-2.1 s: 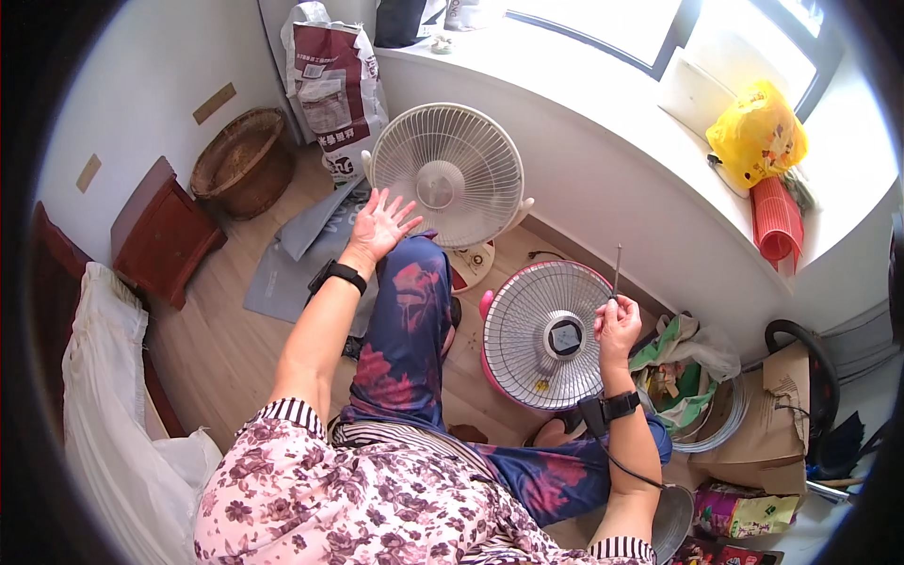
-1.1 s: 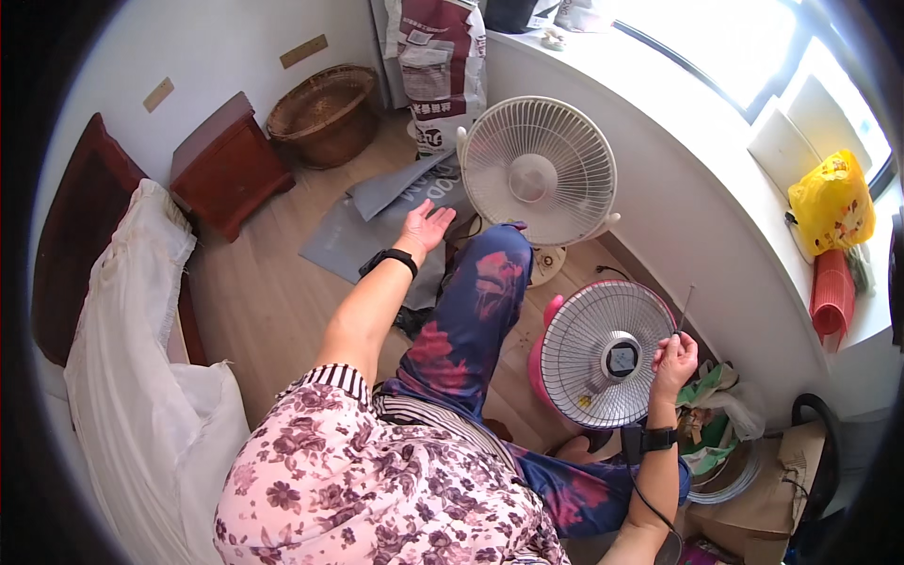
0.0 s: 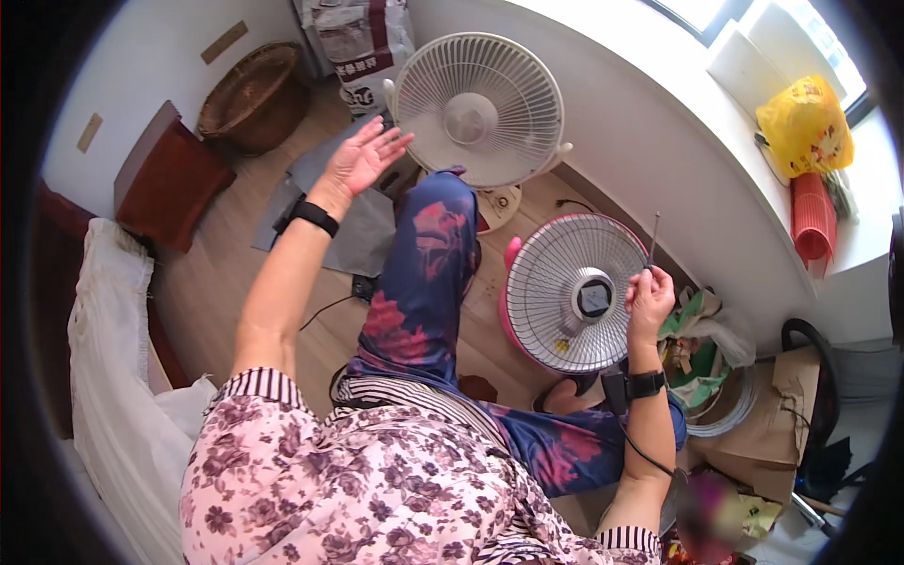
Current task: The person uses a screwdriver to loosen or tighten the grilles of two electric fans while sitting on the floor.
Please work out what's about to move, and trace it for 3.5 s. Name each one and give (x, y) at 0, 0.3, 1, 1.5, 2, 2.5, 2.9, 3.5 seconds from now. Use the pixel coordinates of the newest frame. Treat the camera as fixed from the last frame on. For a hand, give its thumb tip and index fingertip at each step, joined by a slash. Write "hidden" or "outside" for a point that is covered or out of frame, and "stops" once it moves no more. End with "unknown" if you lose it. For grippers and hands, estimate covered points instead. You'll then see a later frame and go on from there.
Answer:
left hand: (378, 122)/(386, 115) (362, 120)/(370, 119) (388, 161)/(378, 145) (400, 162)/(390, 144) (351, 132)/(334, 111) (347, 153)/(338, 136) (455, 149)/(453, 132) (491, 185)/(481, 178)

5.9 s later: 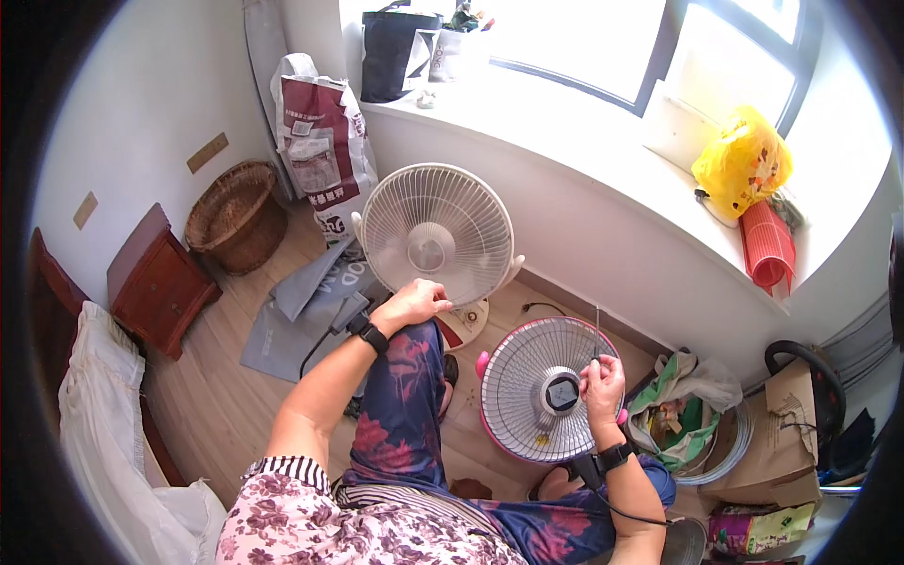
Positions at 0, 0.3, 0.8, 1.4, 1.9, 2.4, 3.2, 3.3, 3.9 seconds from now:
left hand: (450, 302)/(442, 298) (449, 301)/(443, 296) (448, 292)/(445, 272) (391, 274)/(372, 243) (421, 314)/(419, 299) (419, 313)/(419, 300) (428, 312)/(420, 269) (428, 309)/(420, 265) (391, 294)/(374, 257)

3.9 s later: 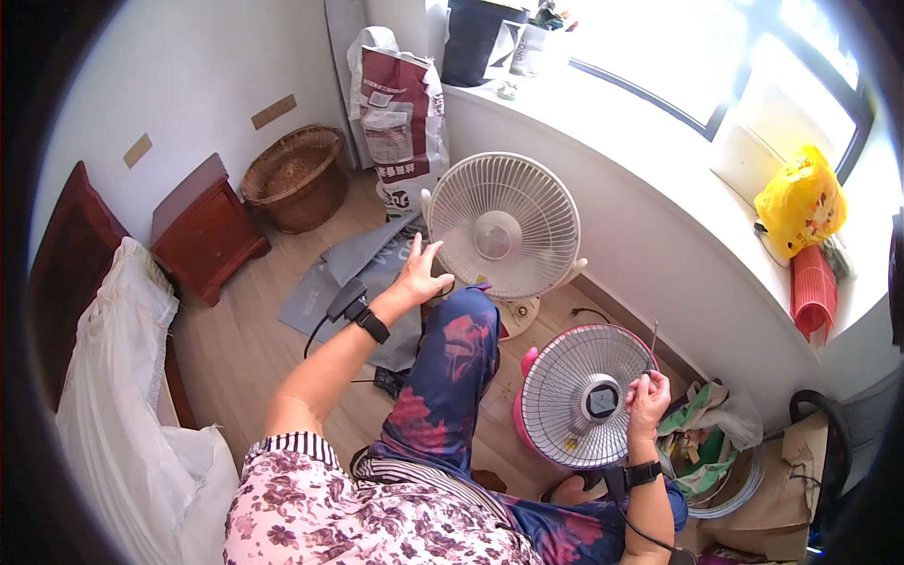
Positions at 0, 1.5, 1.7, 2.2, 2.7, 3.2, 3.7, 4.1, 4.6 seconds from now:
left hand: (452, 276)/(439, 236) (365, 472)/(365, 480) (373, 454)/(375, 457) (467, 267)/(479, 262) (543, 358)/(546, 341) (532, 360)/(534, 354) (546, 269)/(560, 247) (525, 245)/(521, 191) (514, 313)/(518, 300)

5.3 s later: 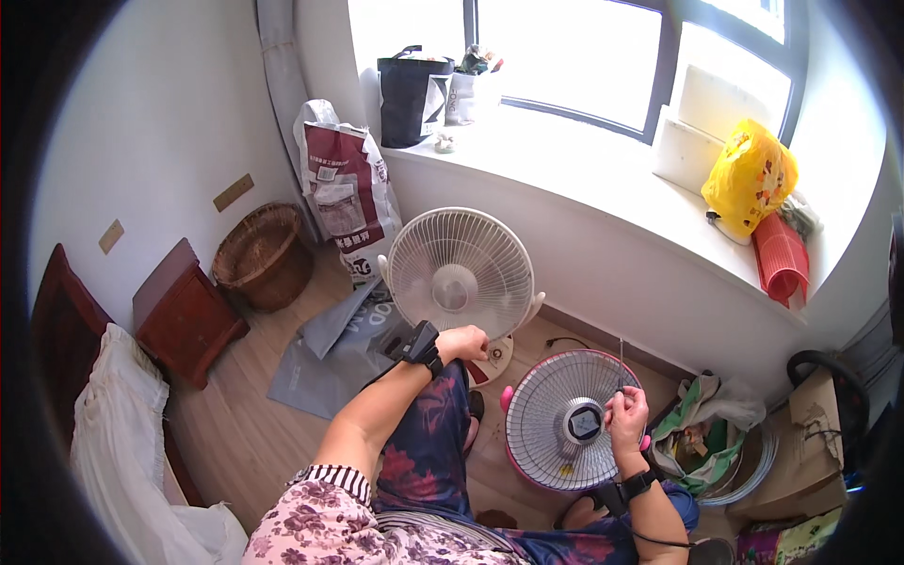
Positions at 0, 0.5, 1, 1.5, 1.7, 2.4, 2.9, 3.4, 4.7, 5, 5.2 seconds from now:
left hand: (482, 356)/(484, 346) (483, 358)/(483, 350) (484, 340)/(495, 297) (481, 360)/(487, 344) (484, 358)/(485, 344) (484, 358)/(487, 341) (547, 251)/(547, 183) (599, 218)/(592, 158) (476, 355)/(478, 352) (470, 356)/(472, 353) (469, 358)/(471, 354)

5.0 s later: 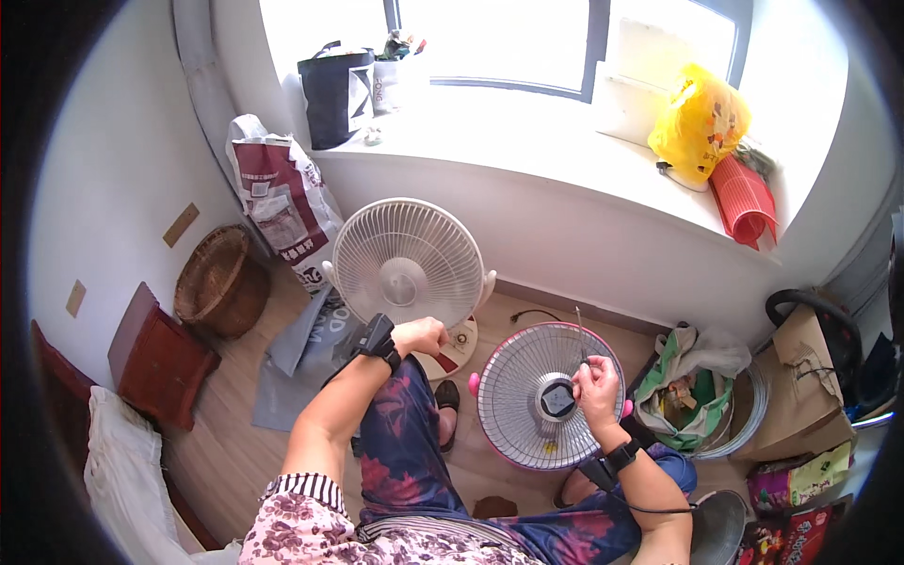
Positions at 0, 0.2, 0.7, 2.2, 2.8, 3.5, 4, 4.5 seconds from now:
left hand: (431, 348)/(432, 344) (430, 351)/(431, 346) (434, 352)/(437, 346) (444, 340)/(435, 345) (447, 339)/(436, 345) (423, 231)/(416, 201) (428, 374)/(423, 350) (426, 365)/(422, 357)

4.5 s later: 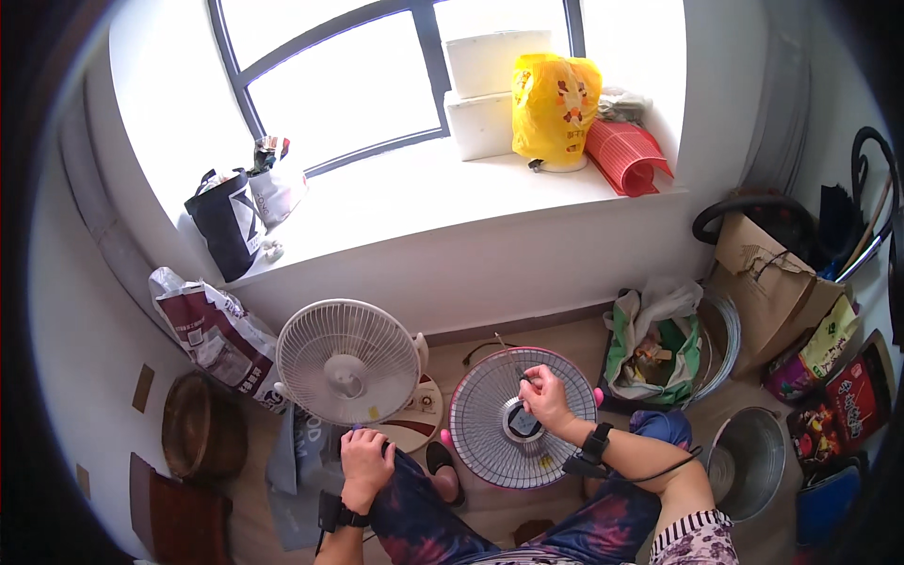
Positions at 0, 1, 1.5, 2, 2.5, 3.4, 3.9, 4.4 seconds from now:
left hand: (393, 442)/(387, 436) (395, 444)/(387, 430) (353, 384)/(341, 363) (380, 414)/(376, 413) (379, 420)/(377, 418) (389, 417)/(387, 415) (384, 404)/(387, 414) (381, 410)/(385, 400)

